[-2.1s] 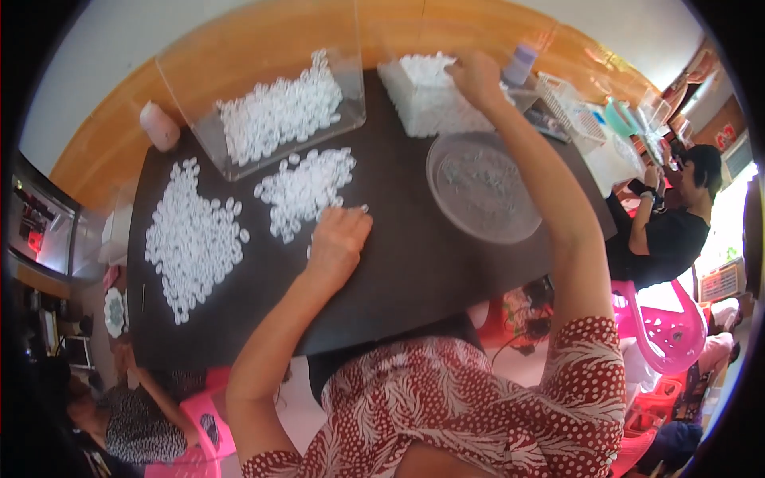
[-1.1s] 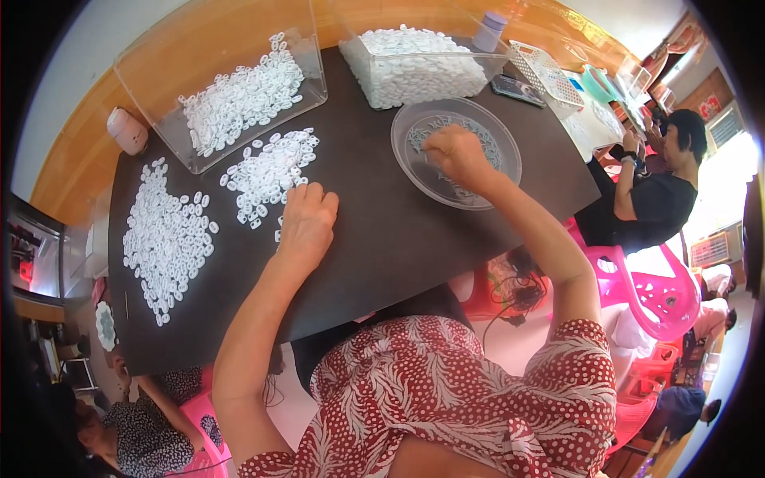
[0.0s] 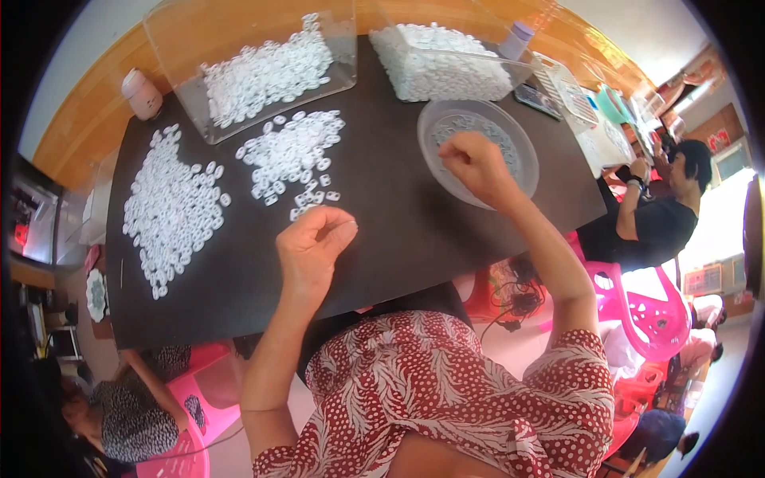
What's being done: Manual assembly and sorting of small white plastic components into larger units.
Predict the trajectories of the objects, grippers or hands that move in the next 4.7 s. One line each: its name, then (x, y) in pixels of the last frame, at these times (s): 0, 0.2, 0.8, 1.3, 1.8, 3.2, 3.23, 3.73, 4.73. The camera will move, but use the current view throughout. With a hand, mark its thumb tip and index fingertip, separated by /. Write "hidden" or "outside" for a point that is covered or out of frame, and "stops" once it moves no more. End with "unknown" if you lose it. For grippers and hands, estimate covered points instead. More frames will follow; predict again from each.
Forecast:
white two-hole plastic insert: hidden hidden (337, 235) (332, 243) (329, 248) (327, 249) (327, 249) (321, 250) (310, 241)
small metal spring: hidden hidden (344, 231) (342, 240) (338, 243) (333, 247) (334, 246) (329, 247) (317, 237)
left hand: (352, 223)/(350, 222) (353, 224)/(354, 225) (328, 233)/(334, 233) (333, 247)/(329, 232) (333, 251)/(330, 240) (329, 252)/(326, 242) (329, 252)/(326, 241) (323, 252)/(318, 239) (313, 243)/(308, 230)
right hand: (450, 161)/(447, 155) (406, 204)/(401, 199) (355, 233)/(351, 225) (351, 241)/(346, 231) (348, 246)/(343, 237) (340, 248)/(338, 239) (341, 247)/(338, 240) (337, 226)/(338, 224) (344, 164)/(350, 156)

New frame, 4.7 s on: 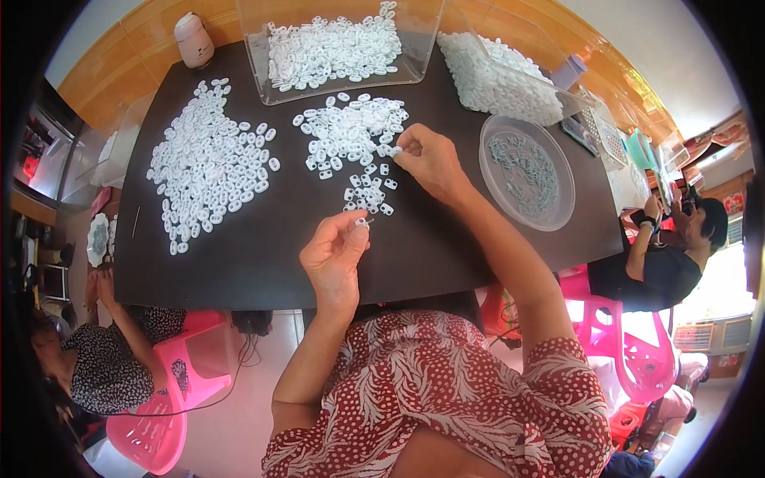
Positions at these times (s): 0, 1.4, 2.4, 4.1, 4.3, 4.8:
white two-hole plastic insert: (361, 223) (367, 229) (356, 228) (364, 238) stops
white oval plastic shell: (396, 151) (379, 226) (368, 238) (376, 223) stops
left hand: (364, 226)/(361, 213) (364, 229)/(366, 218) (350, 228)/(350, 218) (366, 240)/(363, 229) stops
right hand: (399, 155)/(406, 149) (387, 212)/(378, 220) (379, 235)/(377, 234) (387, 225)/(382, 220) stops

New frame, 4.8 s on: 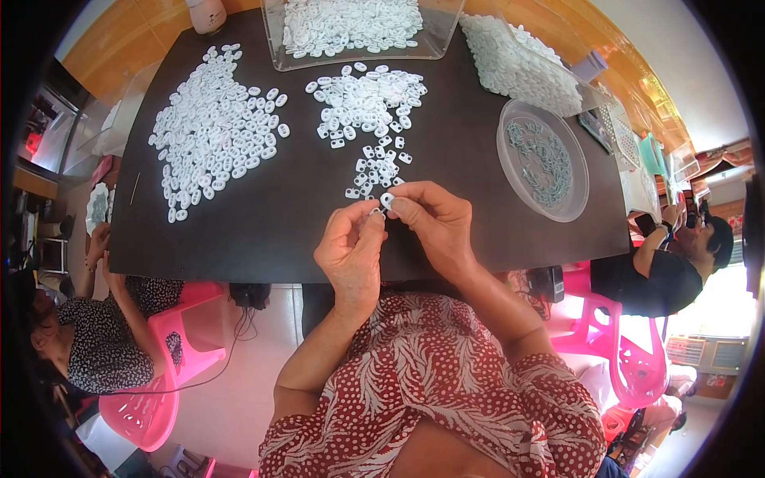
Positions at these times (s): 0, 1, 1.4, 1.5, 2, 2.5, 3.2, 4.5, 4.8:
white two-hole plastic insert: (377, 213) (387, 215) (389, 215) (389, 215) (385, 223) (384, 228) (383, 228) (385, 237) (387, 243)
white oval plastic shell: (387, 200) (387, 206) (389, 207) (390, 208) (386, 215) (385, 219) (383, 221) (385, 232) (387, 238)
left hand: (378, 215)/(375, 203) (374, 210)/(376, 194) (380, 214)/(381, 192) (380, 215)/(380, 193) (373, 219)/(376, 202) (369, 223)/(373, 209) (367, 224)/(373, 212) (374, 238)/(375, 216) (376, 247)/(375, 225)
right hand: (399, 203)/(393, 198) (393, 222)/(394, 195) (396, 224)/(399, 197) (397, 224)/(399, 199) (394, 230)/(394, 203) (389, 236)/(391, 207) (389, 232)/(390, 207) (381, 244)/(397, 217) (378, 249)/(393, 228)

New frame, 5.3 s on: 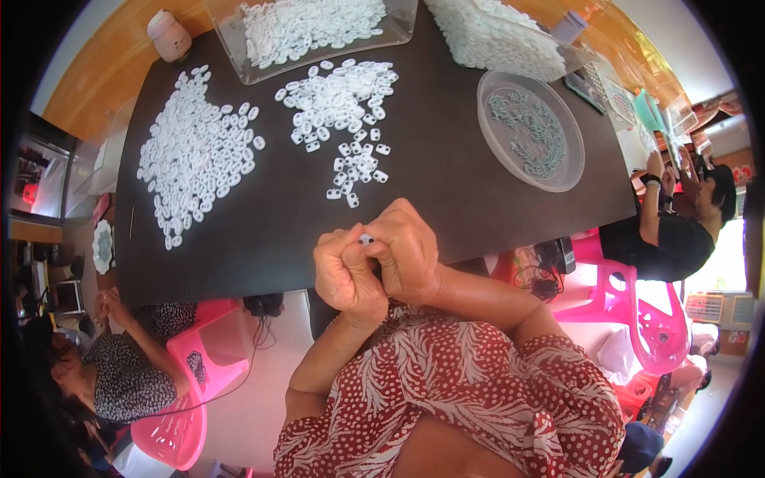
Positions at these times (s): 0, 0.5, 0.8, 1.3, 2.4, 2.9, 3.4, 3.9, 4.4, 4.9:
white two-hole plastic insert: (366, 241) (428, 158) hidden hidden hidden hidden hidden hidden hidden hidden
white oval plastic shell: (366, 239) (428, 156) hidden hidden hidden hidden hidden hidden hidden hidden
white two-hole plastic insert: (382, 149) (382, 149) (382, 149) (382, 149) (381, 159) (374, 207) (371, 216) (377, 218) stops
left hand: (357, 245)/(354, 230) (410, 289)/(420, 279) (453, 424)/(476, 419) (476, 437)/(495, 409) (410, 357)/(405, 341) (371, 210)/(369, 202) (371, 214)/(373, 210) (379, 219)/(381, 210) (377, 213)/(377, 202) (379, 221)/(376, 199)
right hand: (365, 242)/(371, 232) (435, 162)/(435, 152) (524, 10)/(520, 4) (481, 73)/(478, 66) (390, 162)/(395, 155) (381, 214)/(381, 207) (513, 127)/(509, 121) (497, 126)/(498, 124) (499, 139)/(499, 132) (398, 213)/(395, 203)

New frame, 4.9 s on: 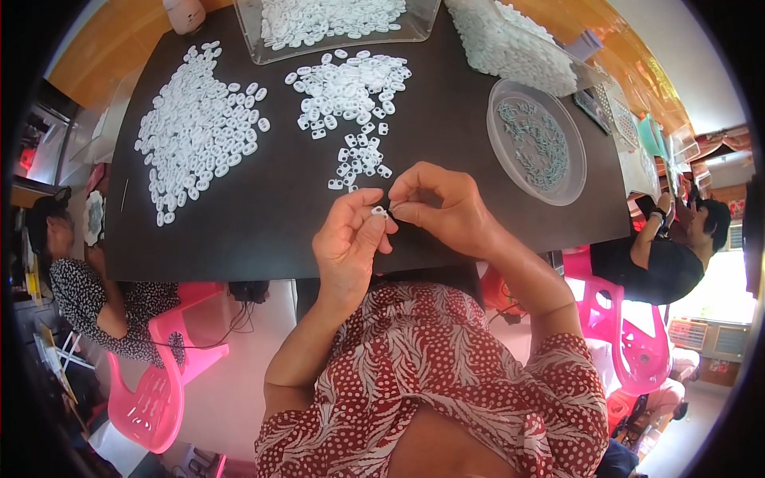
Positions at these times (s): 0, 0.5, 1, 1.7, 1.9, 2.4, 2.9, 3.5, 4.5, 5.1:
white two-hole plastic insert: (379, 212) (378, 217) (376, 223) (362, 213) (358, 213) (358, 213) (365, 196) (387, 207) (414, 208) (405, 212)
small metal spring: (390, 212) (387, 219) (385, 223) (373, 212) (370, 209) (369, 211) hidden hidden (415, 204) hidden
white oval plastic shell: (387, 108) (387, 108) (387, 108) (387, 108) (387, 108) (388, 107) (381, 191) (399, 200) (427, 199) (414, 208)
left hand: (380, 215)/(379, 192) (381, 219)/(379, 196) (379, 222)/(377, 197) (371, 215)/(366, 191) (362, 214)/(359, 191) (362, 216)/(361, 194) (368, 199)/(373, 179) (385, 210)/(390, 193) (409, 210)/(412, 193) (402, 213)/(405, 195)
right hand: (400, 209)/(398, 198) (396, 216)/(394, 206) (390, 217)/(388, 210) (383, 205)/(387, 203) (400, 129)/(402, 128) (398, 112)/(403, 107) (396, 189)/(393, 181) (408, 196)/(401, 184) (432, 196)/(426, 185) (418, 201)/(414, 193)

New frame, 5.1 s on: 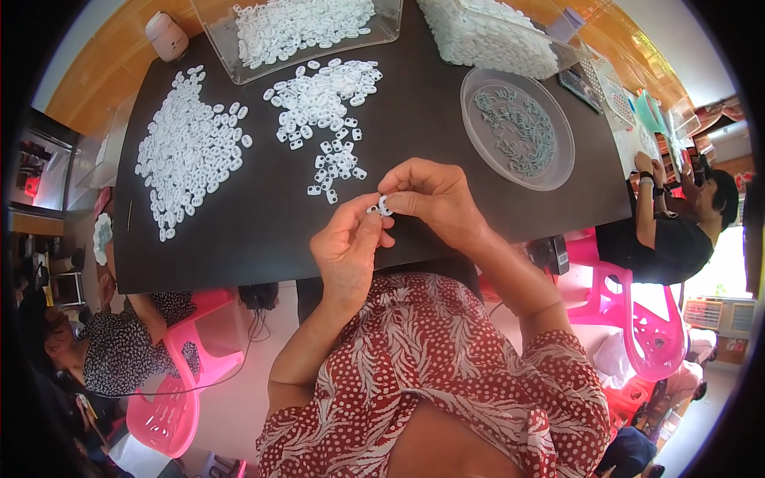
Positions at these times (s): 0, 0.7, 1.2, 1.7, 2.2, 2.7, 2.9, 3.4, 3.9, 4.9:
white two-hole plastic insert: (373, 210) (374, 203) (378, 200) (374, 202) (373, 208) (368, 214) (367, 216) (364, 219) (366, 221) (357, 225)
white oval plastic shell: (384, 206) (378, 199) (375, 195) (373, 196) (371, 201) (368, 207) (367, 208) (364, 212) (366, 215) (356, 219)
left hand: (375, 212)/(378, 194) (376, 204)/(375, 182) (366, 195)/(370, 184) (363, 197)/(367, 185) (360, 204)/(365, 188) (359, 211)/(361, 191) (357, 214)/(358, 195) (351, 218)/(352, 201) (352, 223)/(355, 204) (343, 224)/(344, 204)
right hand: (391, 199)/(386, 191) (388, 196)/(382, 191) (384, 209)/(379, 187) (384, 211)/(382, 186) (381, 214)/(381, 192) (378, 219)/(378, 194) (377, 219)/(377, 196) (371, 227)/(374, 200) (368, 227)/(375, 203) (362, 233)/(361, 208)

